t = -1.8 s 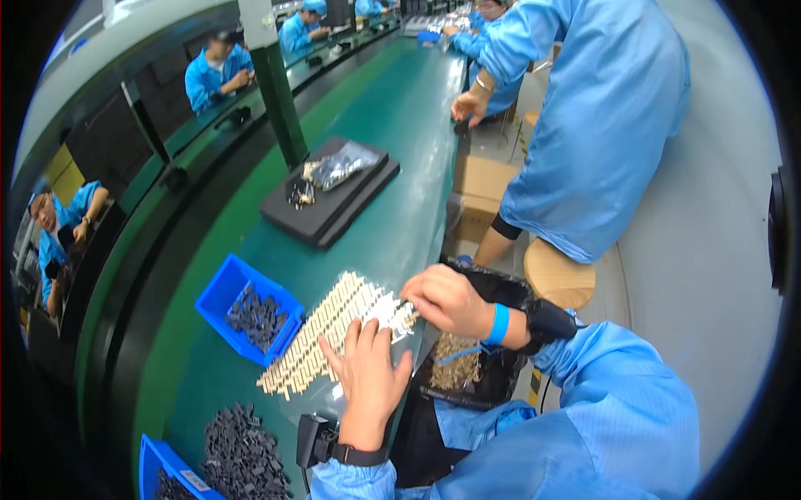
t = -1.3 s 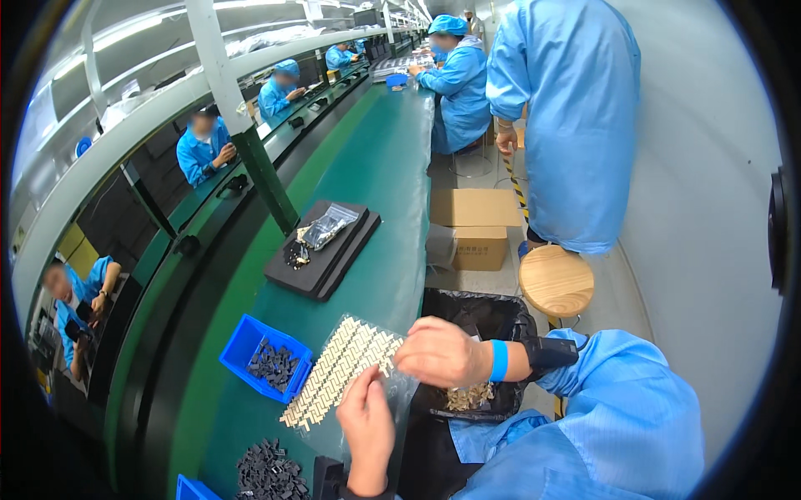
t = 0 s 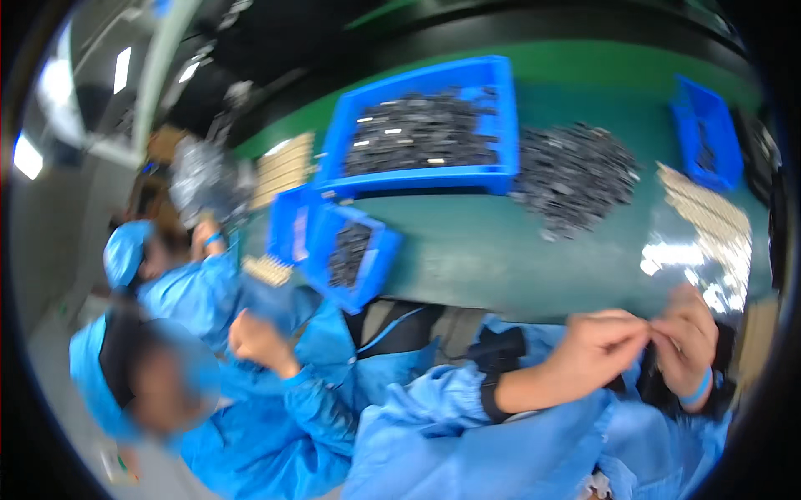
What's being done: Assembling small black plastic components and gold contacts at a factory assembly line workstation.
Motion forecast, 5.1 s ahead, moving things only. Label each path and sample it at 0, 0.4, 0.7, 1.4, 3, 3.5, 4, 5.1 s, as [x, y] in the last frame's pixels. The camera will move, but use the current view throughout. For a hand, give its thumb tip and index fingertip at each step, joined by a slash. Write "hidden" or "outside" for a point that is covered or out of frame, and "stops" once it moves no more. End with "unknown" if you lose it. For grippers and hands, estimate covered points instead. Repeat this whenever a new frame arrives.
small black and gold adhesive contact strip: hidden [625, 325] [619, 346] [629, 365] hidden [613, 355] [674, 287] hidden
left hand: [639, 343]/[647, 335] [615, 339]/[620, 334] [604, 355]/[614, 347] [619, 371]/[622, 367] [551, 389]/[557, 389] [606, 371]/[609, 368] [663, 296]/[668, 300] [648, 246]/[651, 239]
right hand: [649, 342]/[656, 331] [639, 347]/[647, 340] [632, 347]/[633, 343] [636, 384]/[639, 370] unknown

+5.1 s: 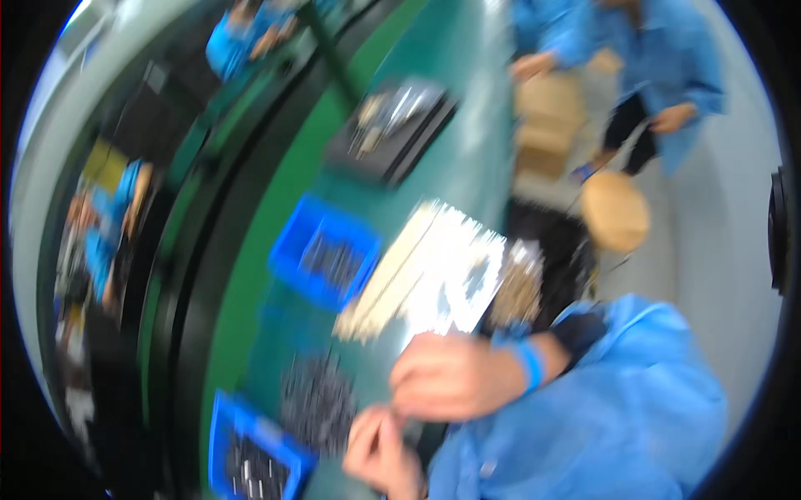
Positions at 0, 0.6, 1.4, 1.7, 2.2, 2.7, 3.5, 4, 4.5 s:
small black and gold adhesive contact strip: hidden [403, 430] [429, 423] [429, 433] [429, 449] [426, 441] [392, 403] [378, 391] [360, 376]
left hand: [389, 423]/[385, 416] [405, 438]/[402, 434] [425, 432]/[425, 425] [426, 436]/[418, 433] [436, 471]/[433, 460] [433, 463]/[426, 454] [369, 457]/[357, 459] [357, 440]/[347, 427] [334, 438]/[335, 425]
right hand: [410, 415]/[407, 407] [415, 429]/[415, 423] [485, 367]/[488, 366] [523, 312]/[521, 306] [433, 452]/[438, 444] [430, 442]/[435, 436] [403, 405]/[403, 399] [431, 381]/[428, 378] [401, 404]/[362, 378]

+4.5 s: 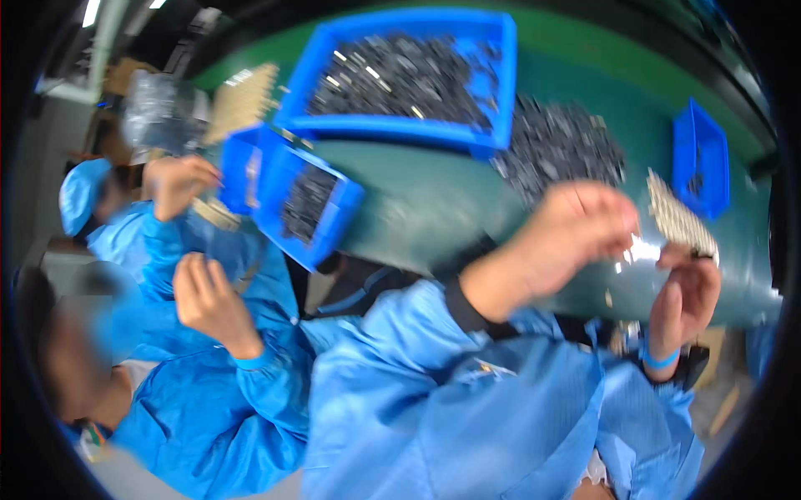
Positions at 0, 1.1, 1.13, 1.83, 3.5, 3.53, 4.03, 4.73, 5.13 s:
small black and gold adhesive contact strip: [701, 256] [657, 237] [657, 240] [663, 258] [646, 284] [646, 283] [624, 271] stops
left hand: [624, 217]/[631, 215] [633, 248]/[635, 274] [633, 251]/[633, 278] [635, 263]/[633, 287] [608, 288]/[622, 269] [610, 289]/[625, 269] [606, 286]/[615, 260] stops
right hand: [667, 295]/[692, 255] [635, 283]/[658, 244] [636, 282]/[659, 244] [638, 289]/[672, 261] [644, 301]/[653, 293] [642, 301]/[650, 294] [627, 288]/[633, 284] [627, 294]/[631, 294] [629, 295]/[632, 298]

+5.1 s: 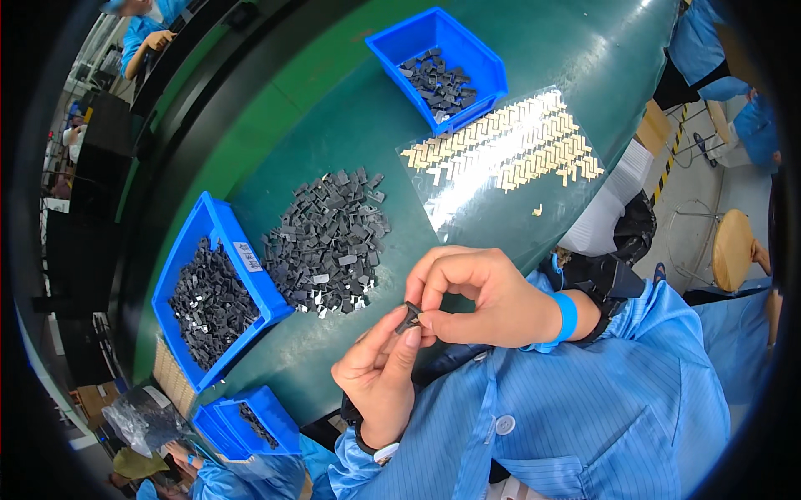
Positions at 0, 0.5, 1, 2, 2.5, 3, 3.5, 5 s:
small black plastic component: [407, 321] [406, 321] [405, 320] [420, 332] hidden hidden hidden hidden
left hand: [413, 337]/[400, 309] [413, 338]/[402, 312] [410, 337]/[399, 312] [423, 340]/[411, 316] [455, 353]/[446, 320] [397, 336]/[406, 304] [466, 270]/[485, 261] [271, 319]/[260, 306]
right hand: [427, 332]/[439, 323] [426, 329]/[437, 323] [420, 332]/[436, 323] [440, 343]/[433, 336] [443, 347]/[466, 338] [410, 324]/[413, 311] [513, 250]/[507, 228] [530, 232]/[544, 229]

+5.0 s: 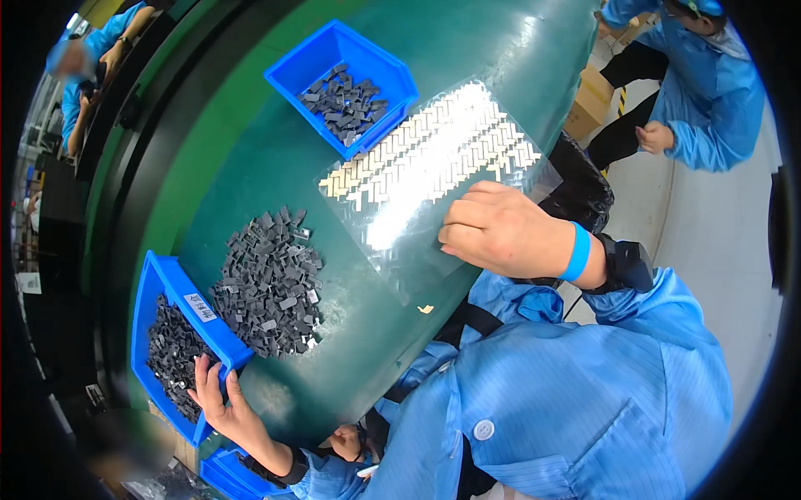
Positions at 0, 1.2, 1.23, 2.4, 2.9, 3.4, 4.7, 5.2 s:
small gold contact strip with paper backing: hidden hidden hidden [428, 297] [398, 304] hidden [446, 314] [478, 230]
left hand: [230, 380]/[218, 369] [404, 225]/[392, 186] [404, 226]/[392, 187] [422, 317]/[442, 291] [395, 317]/[419, 306] [425, 332]/[422, 318] [439, 329]/[449, 323] [479, 256]/[497, 253]
right hand: [458, 252]/[471, 247] [421, 218]/[406, 198] [420, 216]/[408, 198] [457, 304]/[445, 296] [428, 310]/[424, 294] [443, 323]/[447, 312] [484, 275]/[486, 270] [566, 152]/[553, 151]

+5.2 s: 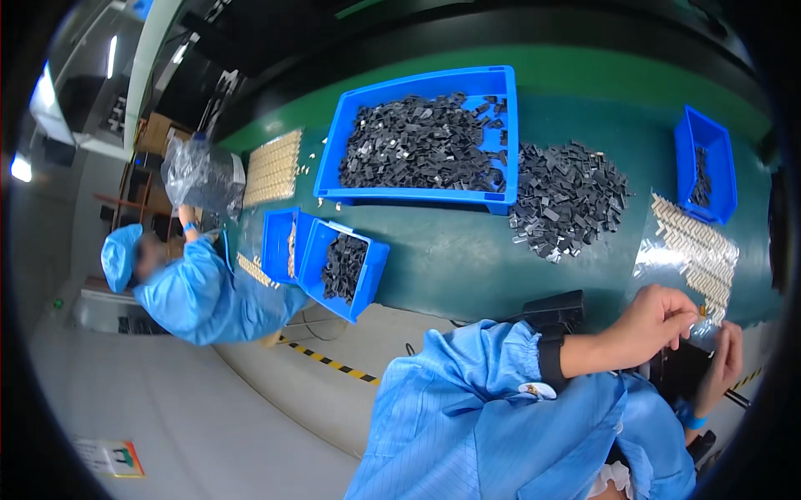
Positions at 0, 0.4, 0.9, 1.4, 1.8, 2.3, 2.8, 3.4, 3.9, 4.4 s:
small gold contact strip with paper backing: [702, 310] [665, 302] [666, 307] [663, 305] [664, 314] hidden hidden [690, 305] hidden hidden
pair of small blue bins with black parts and paper scraps: [323, 259] [323, 259] [323, 259] [323, 259] [323, 259] [323, 259] [323, 259] [325, 255] [378, 236] [776, 243]
left hand: [692, 320]/[692, 331] [653, 309]/[657, 310] [656, 308]/[660, 297] [651, 315]/[659, 303] [655, 315]/[661, 314] [629, 347]/[652, 351] [609, 367]/[627, 344] [320, 257]/[304, 246] [353, 243]/[337, 233] unknown
right hand: [727, 340]/[724, 332] [664, 327]/[672, 303] [671, 318]/[672, 315] [660, 320]/[672, 311] [704, 351]/[709, 350] [673, 350]/[666, 349] [637, 343]/[640, 348] [699, 311]/[698, 316] [700, 333]/[728, 286] unknown

